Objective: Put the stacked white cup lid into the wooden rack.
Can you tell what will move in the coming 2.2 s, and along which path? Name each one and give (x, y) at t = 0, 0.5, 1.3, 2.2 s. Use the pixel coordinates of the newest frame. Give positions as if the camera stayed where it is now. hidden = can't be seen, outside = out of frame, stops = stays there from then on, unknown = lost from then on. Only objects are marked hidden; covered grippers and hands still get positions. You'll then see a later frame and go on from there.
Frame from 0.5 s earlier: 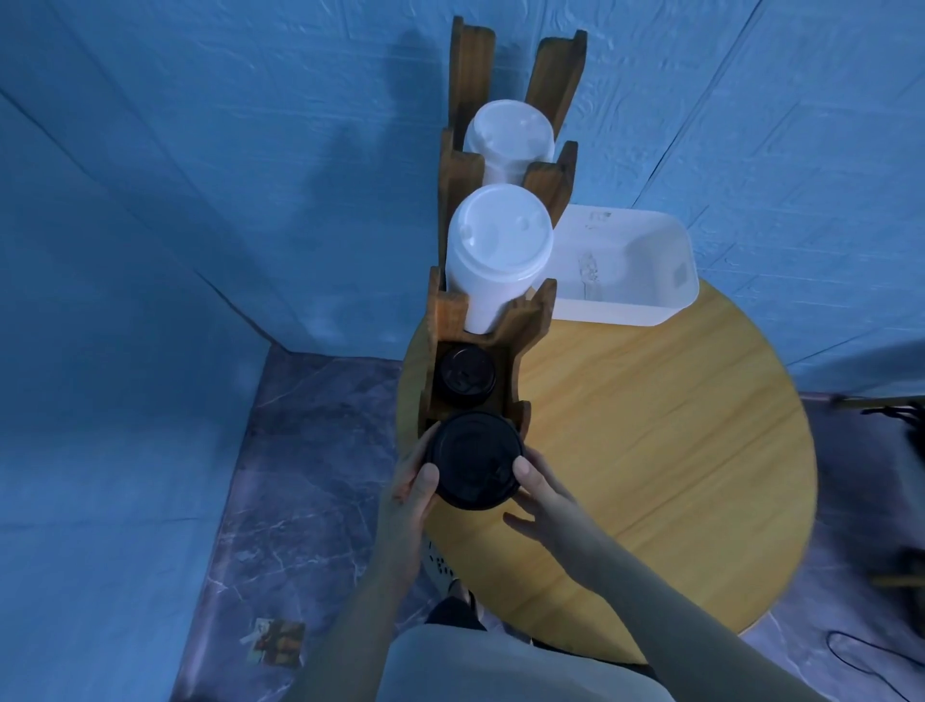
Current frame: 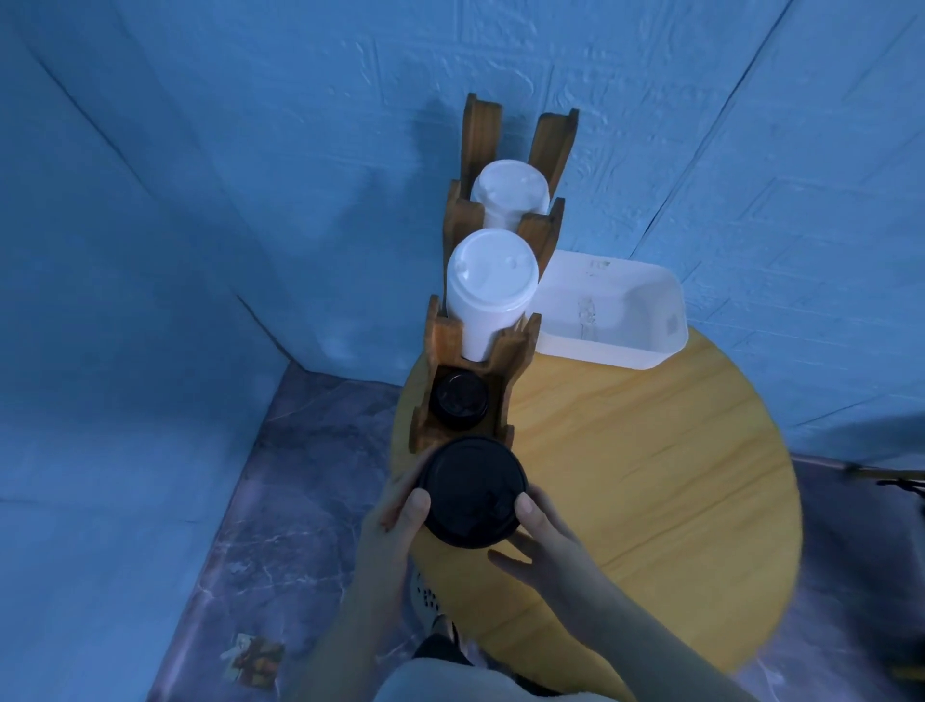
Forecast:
stack of black cup lids: hidden (499, 402) (473, 377) (470, 372)

